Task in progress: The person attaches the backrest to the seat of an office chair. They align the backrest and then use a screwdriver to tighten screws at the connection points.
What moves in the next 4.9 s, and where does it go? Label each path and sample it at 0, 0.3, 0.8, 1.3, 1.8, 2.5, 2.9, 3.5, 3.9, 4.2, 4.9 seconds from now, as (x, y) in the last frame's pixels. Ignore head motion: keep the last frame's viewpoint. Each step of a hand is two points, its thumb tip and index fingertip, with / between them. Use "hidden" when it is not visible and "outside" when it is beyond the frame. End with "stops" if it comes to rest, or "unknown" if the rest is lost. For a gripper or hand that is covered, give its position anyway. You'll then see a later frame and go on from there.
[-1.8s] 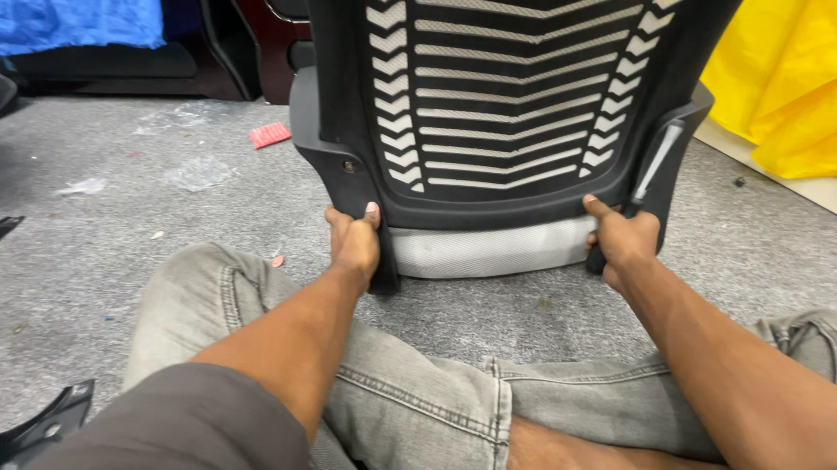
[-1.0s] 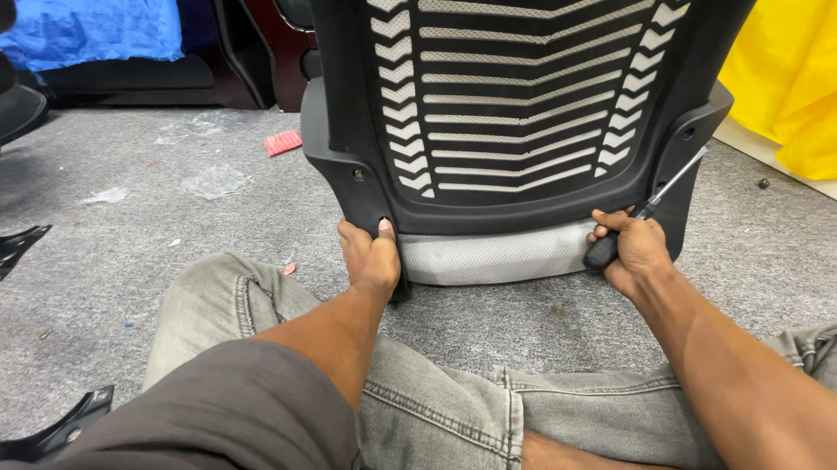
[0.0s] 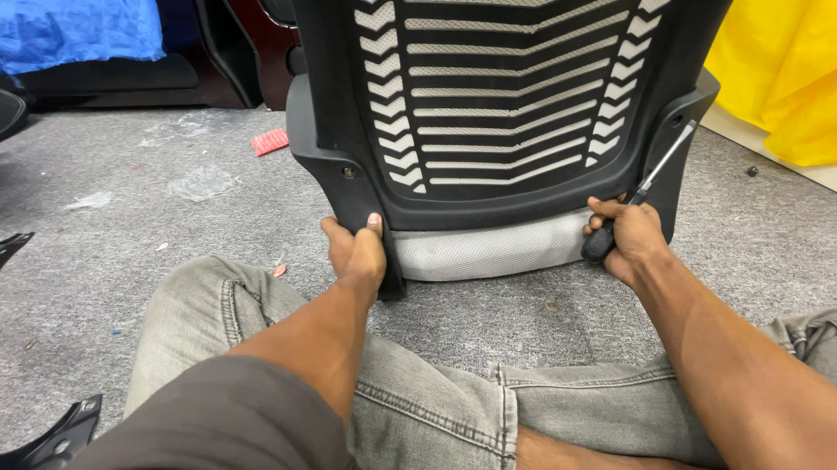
black and grey mesh office chair: (504, 148) (504, 150) (521, 146) (513, 150) (509, 141) stops
black-handled screwdriver: (638, 195) (636, 195) (639, 202) (562, 217) (478, 253) (487, 274) (482, 270) (467, 267) (467, 258) (469, 260) (451, 264)
left hand: (375, 220)/(345, 219) (376, 222)/(362, 221) (400, 223)/(388, 228) (418, 236)/(401, 240) (415, 238)/(399, 237) (431, 234)/(404, 233) stops
right hand: (593, 204)/(608, 205) (594, 205)/(600, 206) (618, 212)/(614, 206) (554, 244)/(551, 221) (492, 277)/(494, 246) (505, 301)/(504, 271) (503, 297)/(500, 267) (489, 295)/(482, 251) (498, 256)/(503, 249) (503, 282)/(518, 252) (466, 270)/(490, 258)

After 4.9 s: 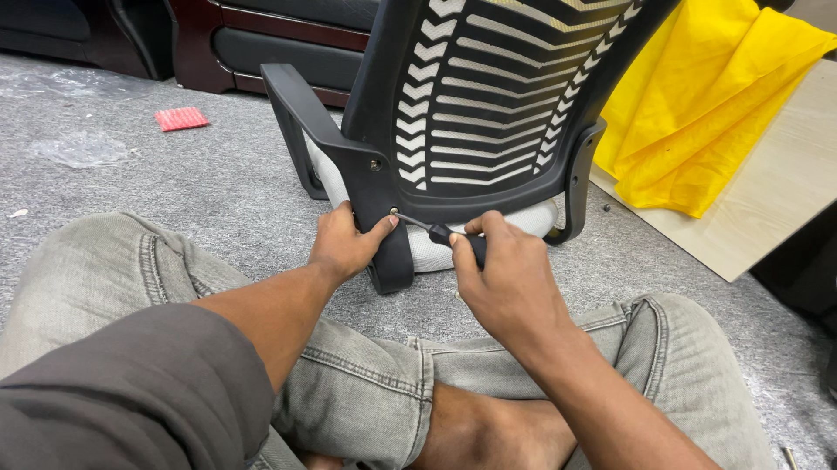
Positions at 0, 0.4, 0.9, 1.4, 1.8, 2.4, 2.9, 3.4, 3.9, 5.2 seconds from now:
black-handled screwdriver: (439, 234) (440, 239) (448, 234) (447, 252) (443, 245) (445, 242) (438, 241) (441, 246) (439, 249) (440, 235)
right hand: (454, 238)/(471, 231) (452, 258)/(466, 238) (466, 240)/(476, 232) (456, 274)/(466, 258) (456, 273)/(454, 246) (470, 245)/(459, 251) (446, 256)/(451, 251) (451, 265)/(453, 269) (450, 269)/(455, 250) (454, 242)/(449, 243)

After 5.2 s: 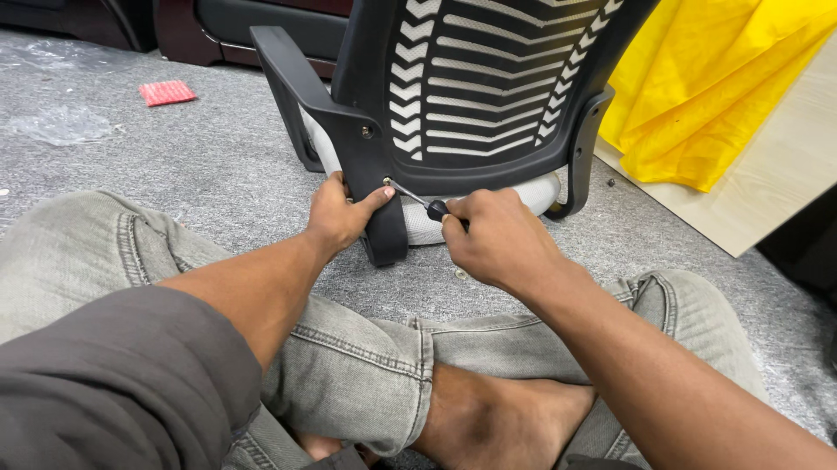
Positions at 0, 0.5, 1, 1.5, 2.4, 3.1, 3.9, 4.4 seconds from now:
right hand: (451, 218)/(446, 219) (457, 212)/(448, 227) (444, 220)/(446, 225) (452, 226)/(456, 218) (442, 227)/(445, 210) (445, 223)/(448, 232) (435, 234)/(441, 216) (447, 221)/(436, 227)

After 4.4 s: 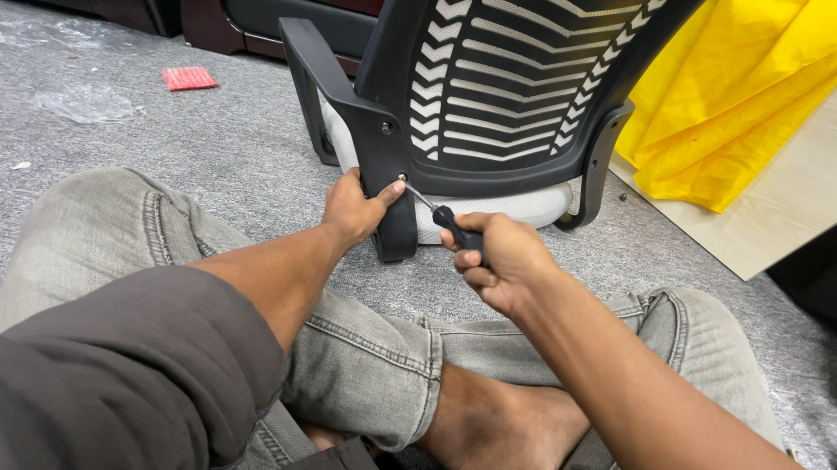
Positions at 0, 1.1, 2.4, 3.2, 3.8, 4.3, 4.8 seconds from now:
right hand: (465, 222)/(453, 226) (460, 217)/(456, 223) (457, 221)/(454, 216) (457, 233)/(459, 218) (463, 215)/(458, 226) (449, 230)/(450, 215) (455, 218)/(449, 227)

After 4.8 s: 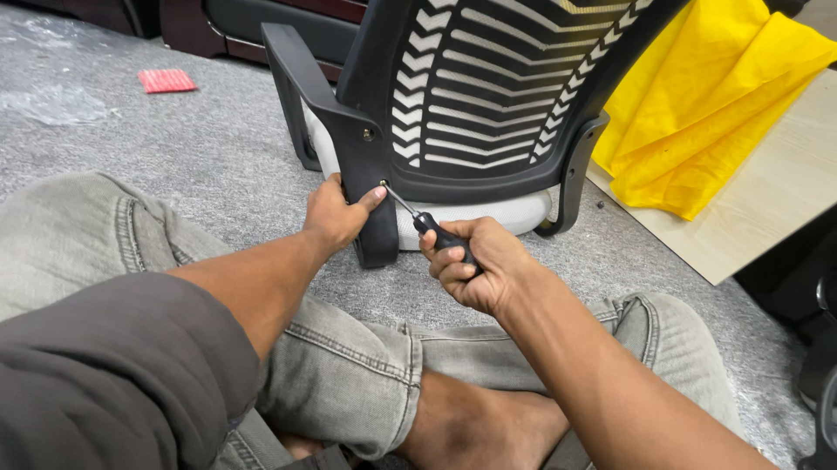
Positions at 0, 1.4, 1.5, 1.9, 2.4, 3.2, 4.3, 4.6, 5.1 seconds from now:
right hand: (439, 226)/(434, 234) (427, 232)/(438, 238) (424, 233)/(435, 242) (441, 223)/(433, 233) (434, 235)/(441, 231) (437, 230)/(437, 235) (434, 234)/(439, 239) (433, 221)/(434, 211) (439, 212)/(433, 222)

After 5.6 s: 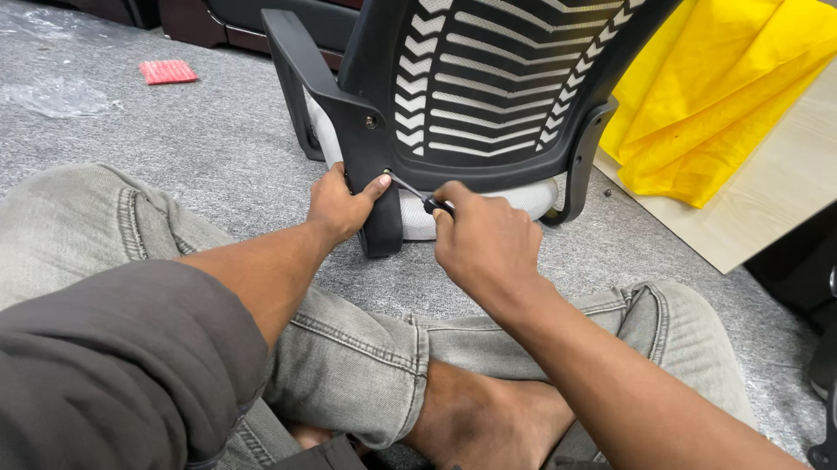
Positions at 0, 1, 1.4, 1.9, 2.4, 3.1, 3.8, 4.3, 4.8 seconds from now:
right hand: (443, 221)/(444, 208) (439, 227)/(441, 212) (440, 217)/(434, 201) (448, 214)/(447, 227) (437, 220)/(438, 210) (435, 220)/(439, 231) (440, 206)/(434, 216) (439, 226)/(446, 219) (427, 206)/(411, 222)

